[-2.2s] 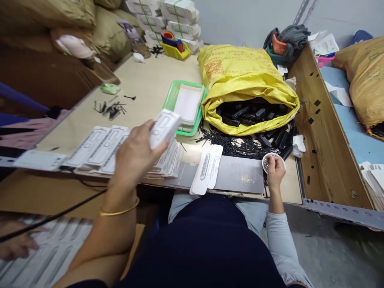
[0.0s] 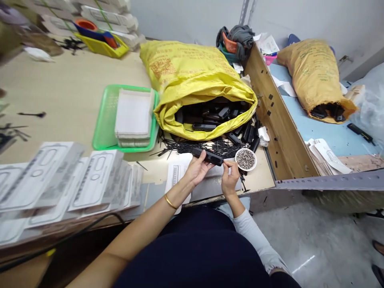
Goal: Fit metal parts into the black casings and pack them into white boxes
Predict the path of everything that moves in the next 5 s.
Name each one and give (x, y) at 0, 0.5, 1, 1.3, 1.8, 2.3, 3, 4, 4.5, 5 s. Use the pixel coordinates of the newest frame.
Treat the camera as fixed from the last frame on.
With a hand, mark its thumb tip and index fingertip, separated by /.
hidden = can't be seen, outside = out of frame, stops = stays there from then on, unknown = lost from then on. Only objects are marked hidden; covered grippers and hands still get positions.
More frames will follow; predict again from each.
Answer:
black plastic casing: (209, 158) (212, 152) (210, 156) (215, 156) hidden hidden (210, 147) stops
white printed box: (176, 176) (176, 176) (176, 176) (175, 182) (180, 183) (202, 183) (202, 190) (193, 187) (194, 187) (202, 172)
left hand: (207, 149)/(208, 148) (214, 150)/(212, 146) (214, 149)/(213, 151) (198, 175)/(194, 162) (187, 179)/(175, 157) (211, 171)/(210, 154) (210, 167)/(202, 159) (206, 170)/(191, 151) (206, 165)/(194, 150) (210, 177)/(206, 156)
right hand: (226, 165)/(224, 164) (245, 164)/(243, 162) (239, 164)/(237, 164) (216, 162)/(214, 162) (197, 162)/(198, 159) (222, 156)/(225, 154) (208, 154)/(210, 158) (207, 154)/(203, 158) (204, 160)/(204, 157) (210, 154)/(211, 156)

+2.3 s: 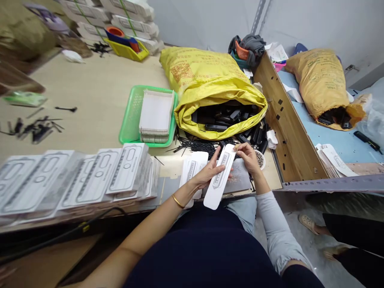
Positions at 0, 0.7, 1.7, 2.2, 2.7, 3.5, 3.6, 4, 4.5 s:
black plastic casing: hidden (222, 145) (222, 145) (222, 145) (222, 145) (239, 150) (235, 157) hidden hidden
white printed box: (220, 176) (218, 182) (208, 179) (208, 179) (217, 166) (216, 156) (223, 162) (222, 153) (225, 155)
left hand: (226, 167)/(222, 151) (223, 163)/(214, 156) (220, 166)/(204, 148) (220, 161)/(207, 147) (223, 172)/(221, 153) (221, 166)/(219, 149) (225, 169)/(226, 152) (228, 163)/(220, 146) (229, 164)/(224, 147)
right hand: (235, 154)/(237, 152) (222, 151)/(223, 155) (221, 151)/(216, 155) (217, 156)/(217, 154) (223, 151)/(222, 154) (242, 156)/(240, 146) (235, 161)/(231, 154) (233, 154)/(231, 156) (233, 153)/(230, 152)

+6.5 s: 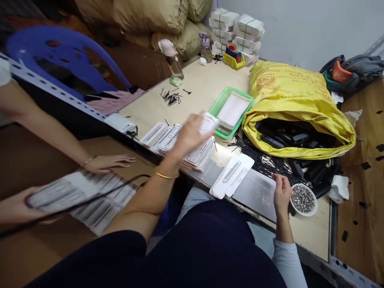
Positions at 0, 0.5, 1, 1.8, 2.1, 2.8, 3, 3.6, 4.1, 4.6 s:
white printed box: (205, 126) (172, 133) (164, 131) stops
black plastic casing: hidden hidden (277, 141) (269, 152) (267, 155) (266, 161) (267, 161) (269, 161) (270, 168) (267, 163)
left hand: (215, 132)/(207, 112) (184, 123)/(177, 117) (270, 142)/(276, 141) (271, 151)/(272, 150) (264, 150)/(268, 151) (264, 154)/(267, 151) (265, 155)/(267, 151) (269, 156)/(273, 156) (273, 167)/(271, 164) (271, 164)/(268, 161)
right hand: (280, 177)/(275, 176) (267, 174)/(263, 176) (295, 183)/(293, 181) (287, 175)/(288, 174) (280, 172)/(280, 170) (280, 174)/(277, 172) (281, 175)/(277, 173) (282, 177)/(282, 175) (280, 186)/(277, 186) (298, 192)/(295, 190)

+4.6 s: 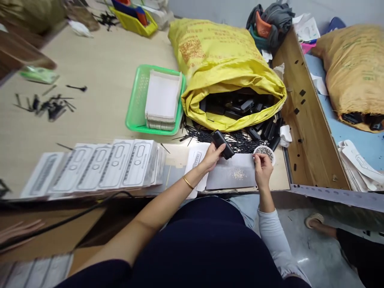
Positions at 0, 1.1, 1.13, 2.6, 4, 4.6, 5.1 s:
black plastic casing: (223, 145) hidden hidden (236, 142) hidden hidden hidden
white printed box: (196, 162) (209, 182) (212, 181) (218, 181) (229, 153) (237, 154) (229, 154)
left hand: (227, 144)/(224, 141) (218, 167)/(228, 168) (220, 167)/(229, 166) (229, 164)/(218, 145) (236, 163)/(229, 143) (240, 164)/(236, 142) (236, 165)/(229, 140)
right hand: (257, 156)/(254, 156) (231, 156)/(237, 152) (232, 154)/(238, 151) (237, 161)/(233, 158) (236, 143)/(234, 143) (250, 154)/(244, 156) (233, 157)/(231, 153)

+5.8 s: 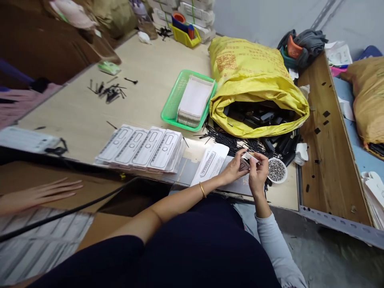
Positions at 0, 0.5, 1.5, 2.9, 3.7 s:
white printed box: (247, 162) (230, 151) (169, 150) stops
left hand: (250, 171)/(247, 148) (229, 160)/(225, 135) unknown
right hand: (252, 161)/(252, 155) (256, 162)/(259, 153) (272, 170)/(270, 171) (260, 168)/(260, 165) (263, 168)/(260, 168)

